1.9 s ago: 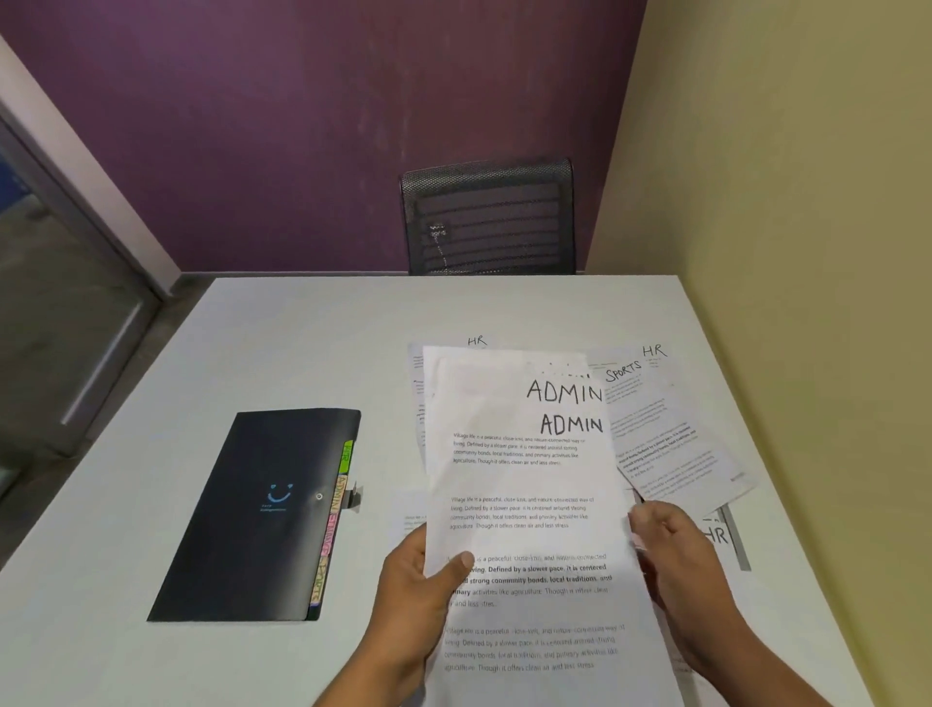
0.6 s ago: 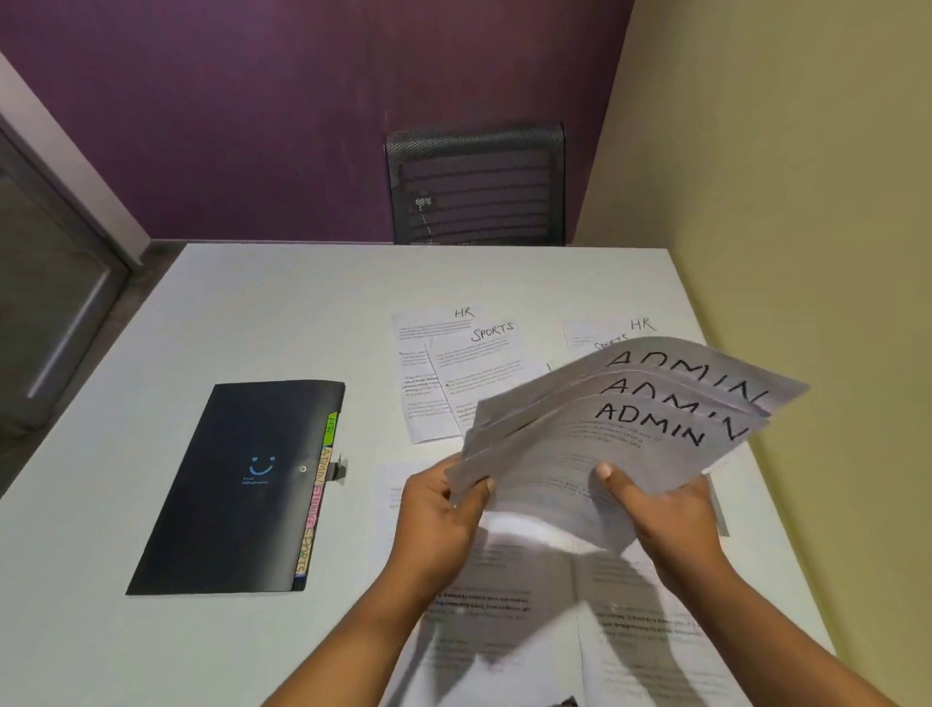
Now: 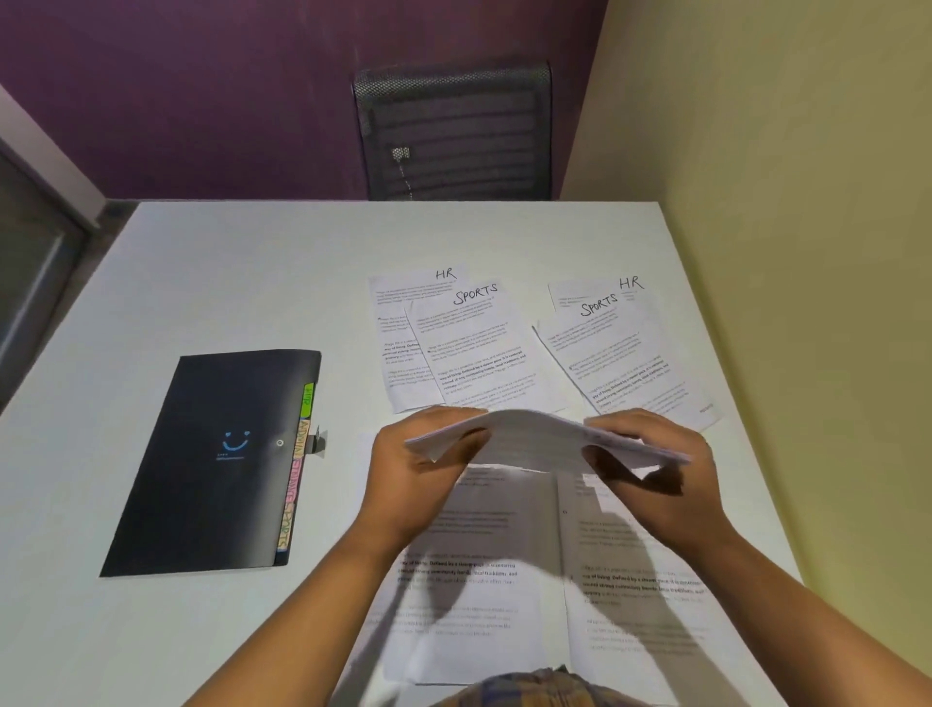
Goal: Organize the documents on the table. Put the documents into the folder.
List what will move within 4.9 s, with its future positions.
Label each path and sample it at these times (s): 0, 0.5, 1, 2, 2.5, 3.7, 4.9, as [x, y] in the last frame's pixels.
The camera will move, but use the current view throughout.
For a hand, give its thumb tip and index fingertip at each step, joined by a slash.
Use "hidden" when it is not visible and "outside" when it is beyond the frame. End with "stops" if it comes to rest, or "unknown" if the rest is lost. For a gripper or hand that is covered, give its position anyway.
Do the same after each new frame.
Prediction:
stack of ADMIN papers: [539, 437] [537, 423] [550, 396] [449, 469] [412, 491] [402, 462] [274, 419]
black smiley folder: [218, 456] [218, 456] [218, 456] [218, 456] [218, 456] [194, 442] [203, 439]
left hand: [483, 431]/[487, 415] [489, 427]/[496, 420] [448, 451]/[459, 450] [354, 520]/[352, 512] [288, 521]/[273, 509] [234, 505]/[202, 463] [215, 506]/[183, 437]
right hand: [583, 449]/[586, 428] [562, 460]/[575, 452] [595, 410]/[588, 397] [515, 476]/[507, 474] [476, 501]/[468, 505] [460, 474]/[454, 485] [323, 413]/[317, 421]

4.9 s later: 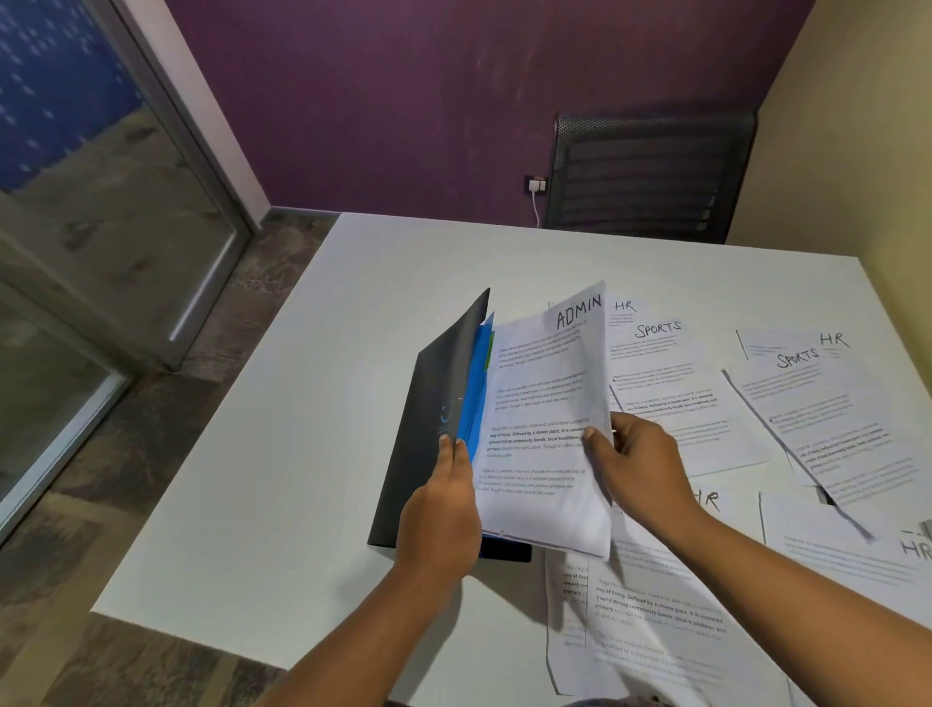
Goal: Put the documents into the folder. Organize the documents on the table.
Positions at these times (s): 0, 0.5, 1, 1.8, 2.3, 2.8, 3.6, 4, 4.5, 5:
stack of ADMIN papers: [539, 423] [509, 430] [492, 428] hidden hidden hidden hidden hidden hidden hidden
HR sheet: [670, 605] [670, 605] [670, 605] [670, 605] [670, 605] [711, 597] [686, 597] [680, 593] [717, 584] [774, 444]
HR sheet: [852, 590] [852, 590] [852, 590] [852, 590] [852, 590] [852, 590] outside outside [923, 590] [832, 614]
left hand: [469, 495]/[449, 425] [485, 477]/[456, 421] [479, 476]/[456, 420] [510, 533]/[514, 489] [587, 557]/[548, 517] [650, 615]/[603, 588] [636, 615]/[589, 591] [633, 616]/[605, 617] [657, 585]/[656, 573] [720, 561]/[727, 562]
right hand: [589, 425]/[578, 431] [534, 443]/[543, 423] [523, 454]/[537, 460] [677, 558]/[676, 564] [859, 640]/[856, 628] outside outside outside outside [857, 601]/[847, 604]

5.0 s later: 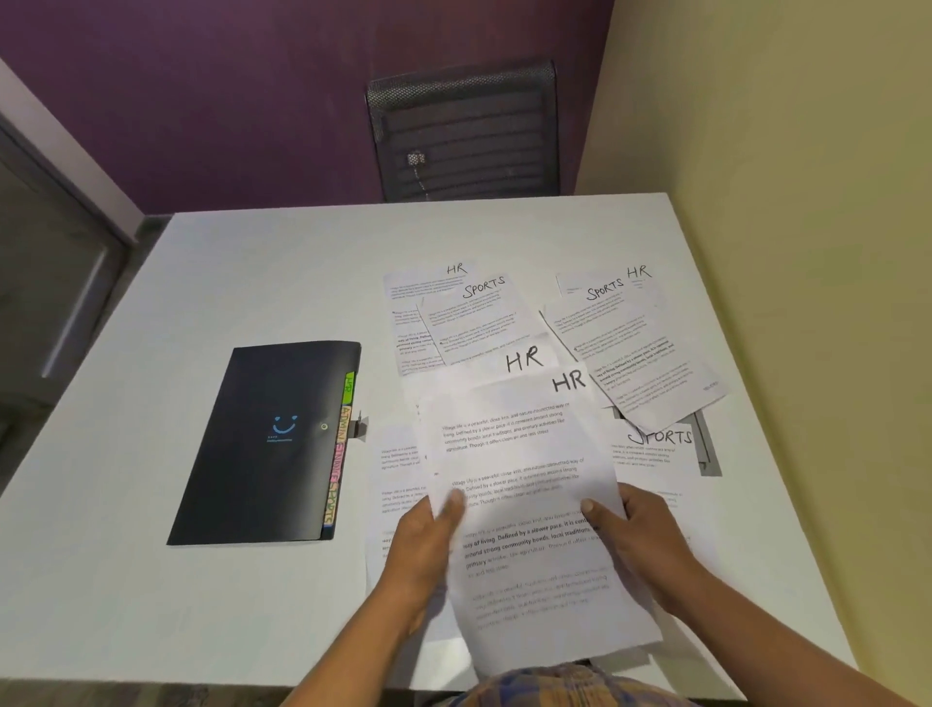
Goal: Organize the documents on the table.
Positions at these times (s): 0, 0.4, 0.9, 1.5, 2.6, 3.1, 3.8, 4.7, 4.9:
HR sheet: [536, 518] [562, 435] [557, 449] [564, 414] [556, 390] [555, 406] [588, 368] hidden hidden
HR sheet: [414, 321] [414, 321] [414, 321] [414, 321] [406, 323] [342, 299] [523, 469] [528, 440] [533, 439]
left hand: [461, 492]/[478, 492] [493, 472]/[488, 475] [499, 460]/[494, 477] [479, 452]/[489, 459] [409, 356]/[405, 357] [314, 347]/[329, 347] [464, 427]/[457, 421] [486, 448]/[479, 420] [483, 440]/[485, 424]
right hand: [581, 502]/[575, 506] [590, 462]/[603, 441] [595, 453]/[600, 448] [604, 431]/[600, 422] [595, 403]/[591, 396] [596, 415]/[588, 411] [581, 458]/[571, 430] [567, 445]/[568, 420] [568, 444]/[566, 422]

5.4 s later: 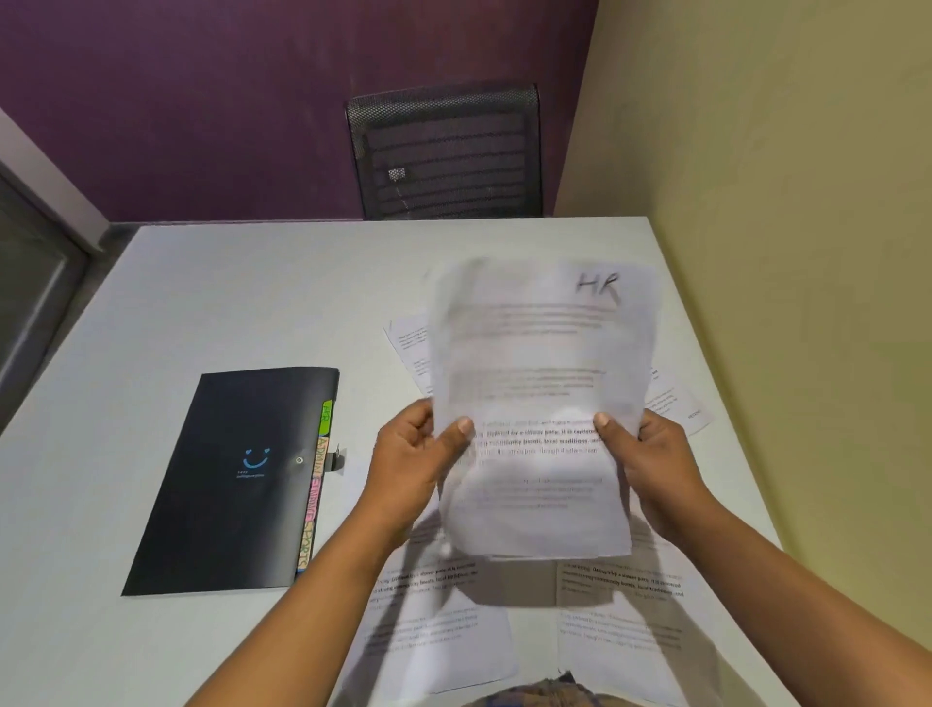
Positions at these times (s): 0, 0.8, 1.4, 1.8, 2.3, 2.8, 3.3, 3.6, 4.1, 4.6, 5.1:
HR sheet: [539, 408] [506, 329] [495, 321] [488, 335] [480, 357] [479, 376] [529, 499] [525, 520] [534, 465] [531, 470] [522, 440]
HR sheet: [621, 313] [624, 316] [629, 319] [617, 306] [646, 308] [700, 280] [546, 300] [553, 317] [561, 332] hidden hidden
SPORTS sheet: [673, 401] [673, 401] [603, 357] [593, 353] [588, 358] [578, 370] stops
left hand: [469, 422]/[470, 407] [453, 400]/[466, 400] [448, 394]/[456, 391] [443, 413]/[452, 413] [430, 435]/[439, 430] [428, 450]/[439, 439] [492, 494]/[497, 484] [431, 437]/[469, 444] [486, 453]/[476, 429] [485, 462]/[487, 444] [475, 443]/[486, 433]
right hand: [598, 416]/[589, 410] [648, 359]/[644, 358] [651, 376]/[652, 366] [637, 341]/[647, 355] [690, 311]/[682, 323] [777, 306]/[763, 319] [602, 444]/[593, 433] [605, 470]/[589, 463] [587, 458]/[590, 435] [565, 473]/[565, 442] [577, 451]/[580, 421]

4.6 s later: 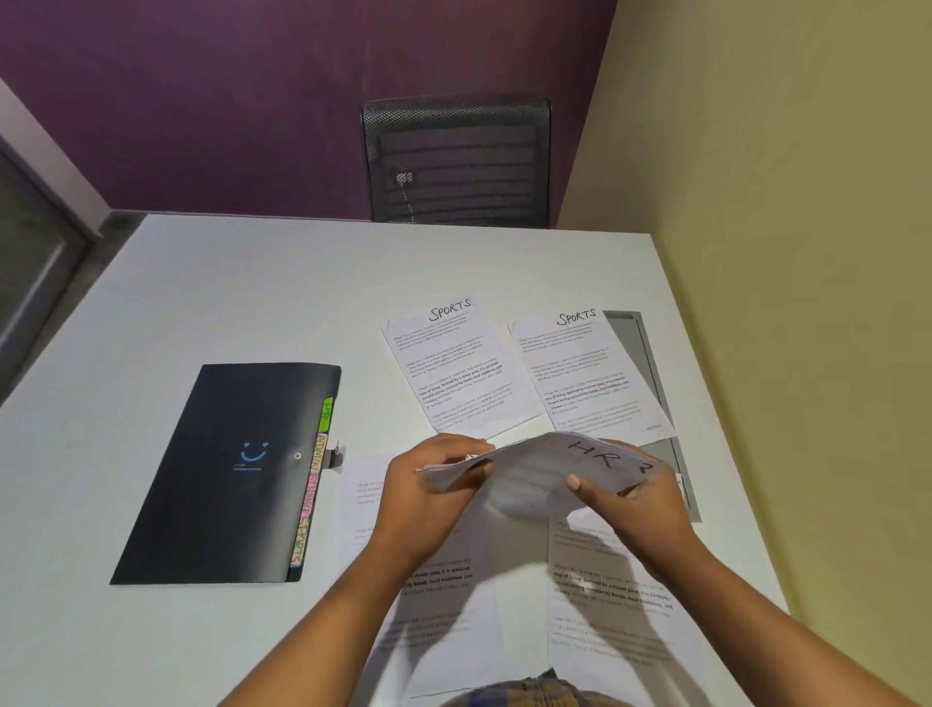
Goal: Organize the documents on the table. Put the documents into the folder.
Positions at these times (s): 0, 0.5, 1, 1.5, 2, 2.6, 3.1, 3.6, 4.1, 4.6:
black smiley folder: [236, 466] [236, 466] [236, 466] [236, 466] [236, 466] [236, 466] [233, 468] [231, 465] [210, 469] [190, 472]
HR sheet: [539, 474] [532, 449] [527, 452] [471, 444] [431, 467] [404, 465] [434, 485] [443, 482] [336, 436] [290, 420]
left hand: [489, 465]/[493, 447] [481, 446]/[493, 436] [480, 460]/[480, 446] [428, 448]/[423, 432] [379, 476]/[379, 460] [323, 531]/[314, 546] [294, 516]/[283, 523] [274, 539]/[252, 490] [195, 517]/[200, 496] [187, 510]/[194, 484]
right hand: [567, 480]/[568, 450] [580, 459]/[585, 429] [543, 474]/[561, 450] [542, 469]/[532, 479] [491, 499]/[482, 510] [461, 512]/[454, 532] [474, 531]/[471, 540] [481, 527]/[476, 537] [390, 461]/[382, 481] [348, 436]/[347, 477]

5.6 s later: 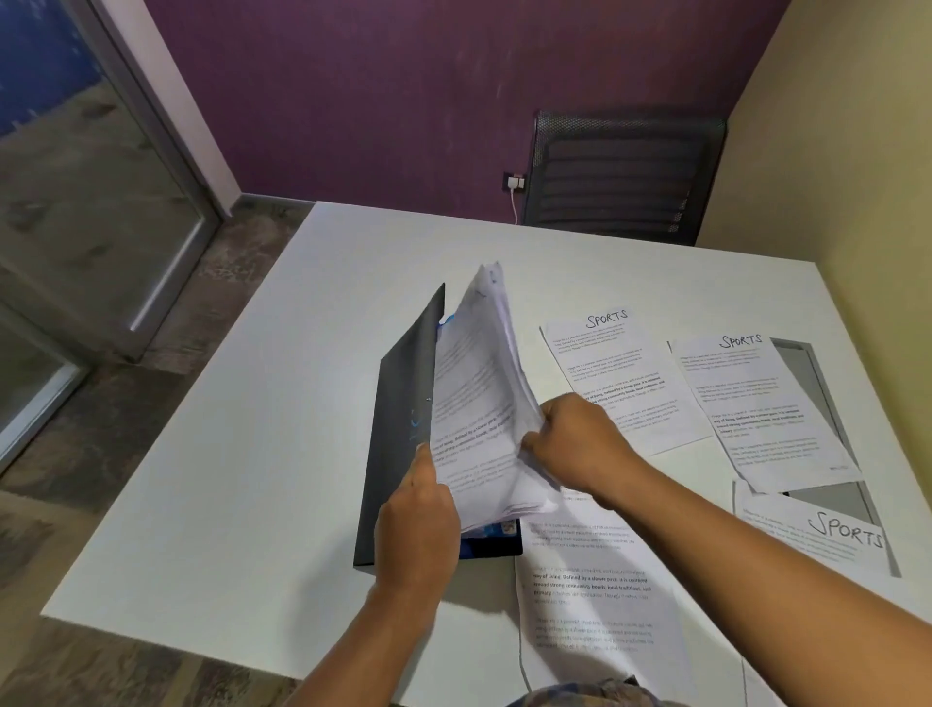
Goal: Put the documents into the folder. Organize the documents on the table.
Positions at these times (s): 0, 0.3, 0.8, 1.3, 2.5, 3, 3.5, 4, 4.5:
black smiley folder: [405, 437] [413, 437] [427, 443] [433, 463] [442, 469] stops
HR sheet: [484, 408] [465, 425] [474, 413] hidden hidden hidden hidden hidden hidden
SPORTS sheet: [597, 583] [597, 583] [597, 583] [597, 583] [659, 571] [753, 571] [789, 508] [849, 402] hidden
SPORTS sheet: [815, 561] [815, 561] [815, 561] [815, 561] [815, 561] outside outside [889, 568] [913, 549]
left hand: [441, 476]/[423, 438] [463, 495]/[443, 469] [478, 488]/[456, 457] [507, 522]/[486, 489] [581, 602]/[539, 593] [623, 605]/[635, 595] [663, 551]/[674, 538] [731, 555]/[734, 544] [731, 529]/[731, 504]
right hand: [526, 439]/[538, 451] [489, 446]/[495, 447] [464, 479]/[492, 481] [662, 545]/[665, 548] [890, 659]/outside [911, 664]/[907, 666] outside [856, 573]/[847, 562] [858, 556]/[915, 590]

